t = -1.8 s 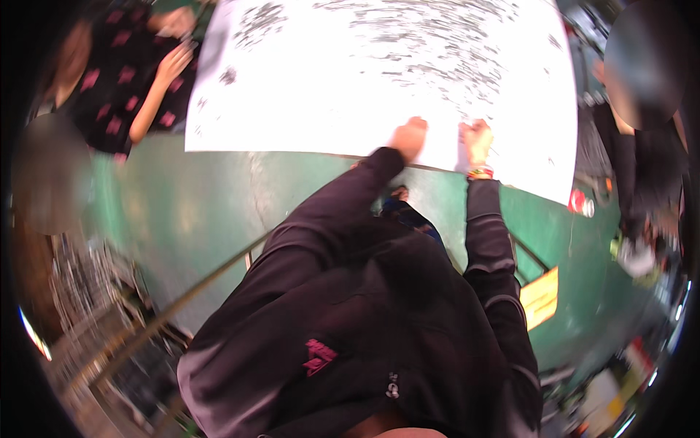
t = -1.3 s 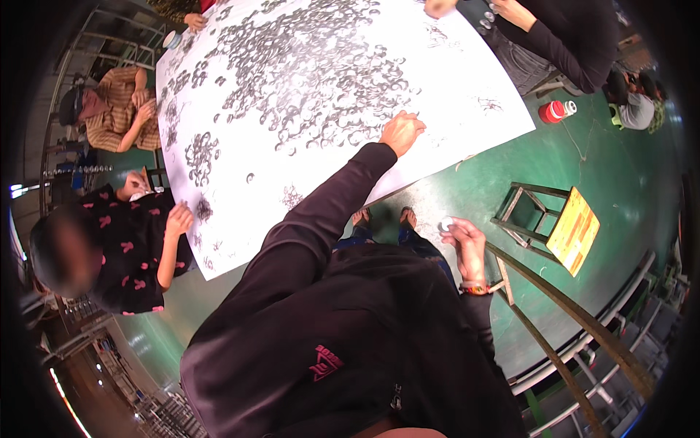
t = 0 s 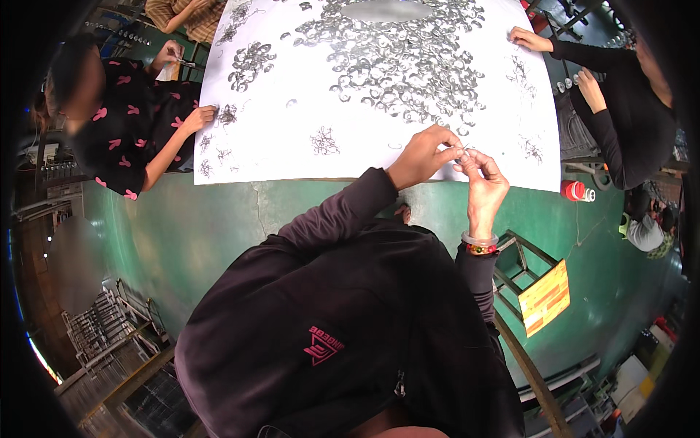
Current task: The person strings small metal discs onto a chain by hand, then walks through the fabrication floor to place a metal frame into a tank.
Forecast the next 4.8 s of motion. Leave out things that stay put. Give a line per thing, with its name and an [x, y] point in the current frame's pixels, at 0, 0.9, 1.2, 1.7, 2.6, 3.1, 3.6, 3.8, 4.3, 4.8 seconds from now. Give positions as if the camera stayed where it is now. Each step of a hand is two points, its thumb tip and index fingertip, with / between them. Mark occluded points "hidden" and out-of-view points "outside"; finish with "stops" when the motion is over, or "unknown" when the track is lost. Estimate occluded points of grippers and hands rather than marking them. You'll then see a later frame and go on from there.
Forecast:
chain of small metal discs: [464, 157] [399, 118] [388, 133] [413, 124] [328, 108] [305, 104] [293, 108] [297, 105] [290, 112] [355, 130]
left hand: [457, 153]/[457, 148] [394, 113]/[396, 115] [383, 129]/[384, 129] [411, 130]/[410, 124] [246, 111]/[247, 108] [240, 88]/[241, 90] [280, 96]/[285, 92] [290, 96]/[295, 92] [285, 110]/[286, 107] [355, 121]/[360, 120]
right hand: [464, 157]/[467, 151] [427, 111]/[424, 106] [424, 121]/[421, 113] [435, 108]/[434, 91] [336, 103]/[344, 91] [312, 105]/[320, 92] [308, 105]/[313, 95] [307, 106]/[312, 96] [401, 118]/[405, 109] [396, 124]/[410, 112]

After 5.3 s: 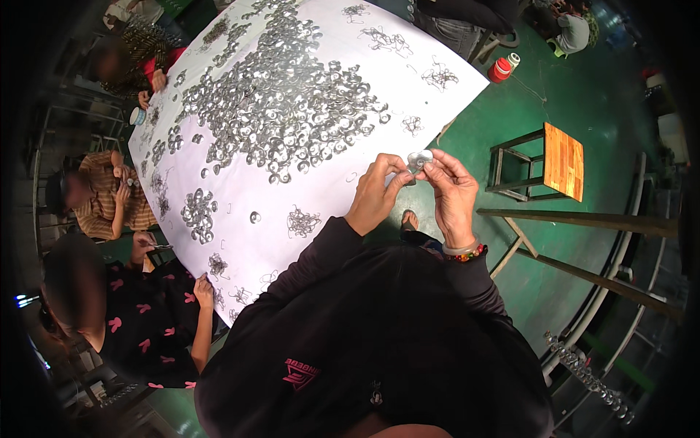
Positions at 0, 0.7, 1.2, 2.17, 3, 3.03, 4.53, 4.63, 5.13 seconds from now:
chain of small metal discs: [415, 168] [485, 151] [489, 154] [494, 147] [489, 137] [488, 139] [425, 146] [433, 145] [479, 150]
small shiny metal disc: [419, 160] [490, 148] [495, 153] [498, 147] [495, 127] [494, 128] hidden hidden hidden
small shiny metal disc: hidden hidden hidden hidden hidden hidden [401, 115] [427, 128] [481, 146]
left hand: [408, 175]/[400, 166] [476, 155]/[469, 135] [485, 158]/[480, 136] [440, 129]/[437, 122] [403, 102]/[403, 97] [410, 101]/[409, 96] [422, 145]/[423, 143] [431, 142]/[430, 140] [471, 159]/[468, 154]
right hand: [426, 167]/[428, 154] [500, 152]/[495, 139] [503, 147]/[495, 139] [506, 150]/[506, 142] [503, 130]/[504, 120] [502, 131]/[503, 121] [408, 115]/[402, 106] [435, 123]/[431, 110] [485, 151]/[485, 139]

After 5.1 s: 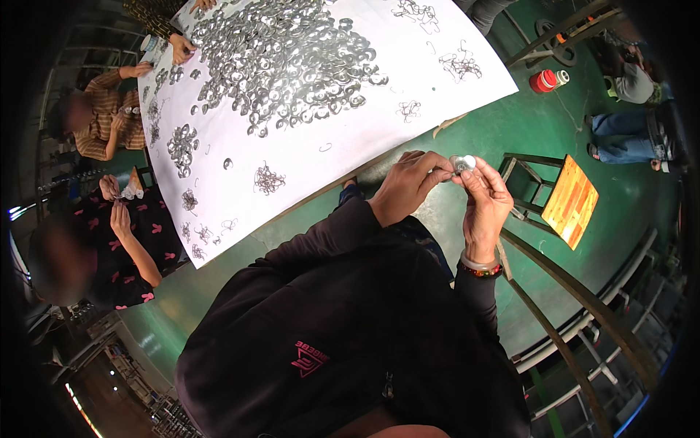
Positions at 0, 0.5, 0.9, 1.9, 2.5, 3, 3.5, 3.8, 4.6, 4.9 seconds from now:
chain of small metal discs: [460, 168] [458, 180] [464, 187] [476, 184] [480, 194] [477, 188] [462, 183] [465, 177] hidden hidden
small shiny metal disc: [465, 164] [468, 178] [476, 184] [489, 180] hidden hidden hidden hidden hidden hidden
left hand: [446, 176]/[446, 168] [408, 116]/[404, 116] [413, 114]/[409, 113] [387, 104]/[385, 103] [402, 105]/[393, 107] [393, 99]/[390, 99] [448, 157]/[448, 154] [456, 172]/[458, 165] [417, 173]/[418, 170] [411, 167]/[414, 164]
right hand: [467, 172]/[474, 158] [469, 187]/[474, 174] [478, 193]/[484, 179] [493, 188]/[498, 174] [495, 200]/[501, 188] [487, 194]/[488, 180] [472, 187]/[475, 173] [472, 180]/[475, 167] [386, 90]/[384, 82] [376, 80]/[379, 81]

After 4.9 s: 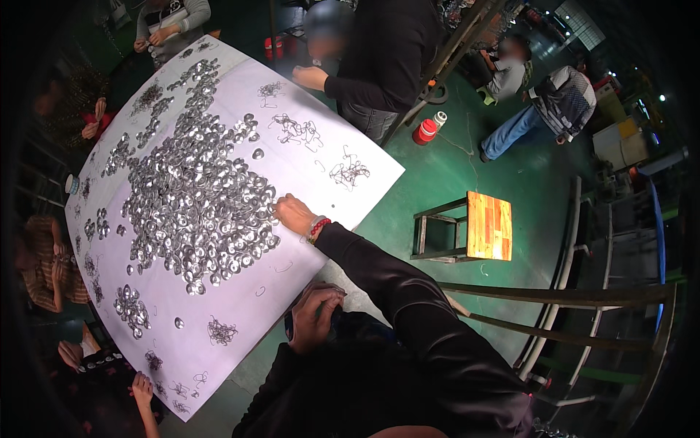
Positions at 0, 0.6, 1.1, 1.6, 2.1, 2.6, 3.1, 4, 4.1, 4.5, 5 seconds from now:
chain of small metal discs: hidden [345, 269] [389, 289] [375, 292] [384, 291] [380, 294] [360, 300] [321, 297] [325, 293] [345, 288] [350, 282]
small shiny metal disc: hidden [359, 256] [395, 279] [392, 281] [389, 283] [385, 285] hidden hidden hidden hidden hidden
small shiny metal disc: hidden hidden hidden hidden hidden hidden hidden [311, 247] [329, 267] [352, 275] [360, 273]
left hand: [335, 296]/[337, 294] [352, 273]/[342, 262] [387, 296]/[377, 283] [342, 262]/[339, 246] [296, 228]/[297, 226] [379, 284]/[379, 282] [362, 291]/[363, 284] [319, 293]/[317, 288] [323, 286]/[319, 283] [342, 287]/[334, 279] [348, 285]/[339, 273]
right hand: [278, 215]/[280, 215] [367, 261]/[361, 244] [400, 282]/[396, 268] [394, 292]/[395, 283] [391, 291]/[390, 283] [394, 288]/[395, 276] [368, 293]/[370, 282] [318, 243]/[307, 232] [335, 266]/[326, 251] [359, 278]/[353, 263] [369, 281]/[369, 266]

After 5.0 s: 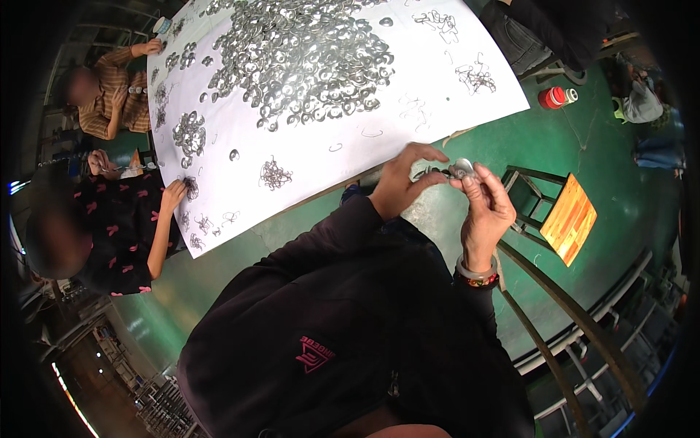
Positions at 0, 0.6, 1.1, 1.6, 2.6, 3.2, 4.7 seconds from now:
chain of small metal discs: [446, 172] [463, 171] [453, 172] [435, 171] [417, 159] [429, 181] [445, 183]
small shiny metal disc: [463, 168] [478, 165] hidden hidden hidden hidden hidden
small shiny metal disc: hidden hidden hidden hidden [427, 150] [441, 188] [476, 174]
left hand: [441, 175]/[439, 157] [391, 103]/[393, 101] [462, 160]/[462, 154] [426, 174]/[427, 169] [415, 170]/[413, 164] [406, 104]/[405, 100] [381, 136]/[376, 131]
right hand: [467, 180]/[476, 165] [481, 174]/[489, 161] [473, 170]/[480, 161] [462, 148]/[454, 144] [432, 159]/[435, 141] [446, 195]/[450, 184] [481, 181]/[482, 169]

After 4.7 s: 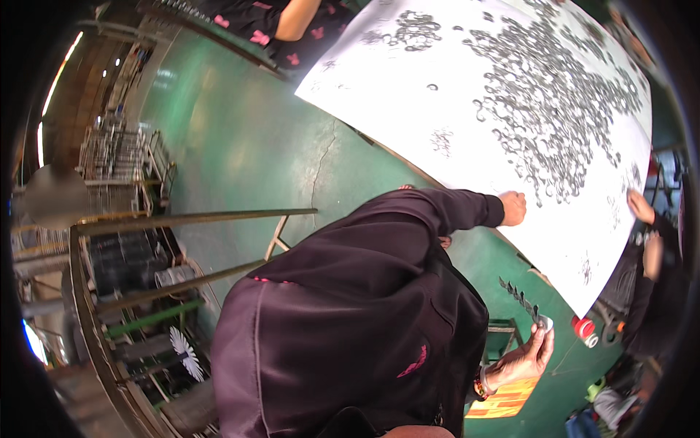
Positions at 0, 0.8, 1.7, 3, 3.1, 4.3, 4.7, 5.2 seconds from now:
chain of small metal discs: [526, 304] [474, 243] [452, 221] [462, 233] [461, 234] [449, 228] [434, 196] [417, 189]
small shiny metal disc: [545, 323] [517, 278] [495, 254] [490, 262] [490, 262] [486, 259] [467, 226] [456, 208]
left hand: [512, 215]/[514, 209] [358, 107]/[362, 107] [340, 93]/[341, 87] [349, 80]/[349, 78] [349, 80]/[349, 78] [359, 97]/[355, 89] [375, 113]/[386, 104] [384, 120]/[386, 104]
right hand: [542, 330]/[550, 325] [517, 285]/[523, 278] [495, 260]/[504, 253] [489, 267]/[498, 263] [488, 267]/[498, 262] [481, 267]/[495, 262] [464, 238]/[477, 230] [456, 214]/[466, 203]

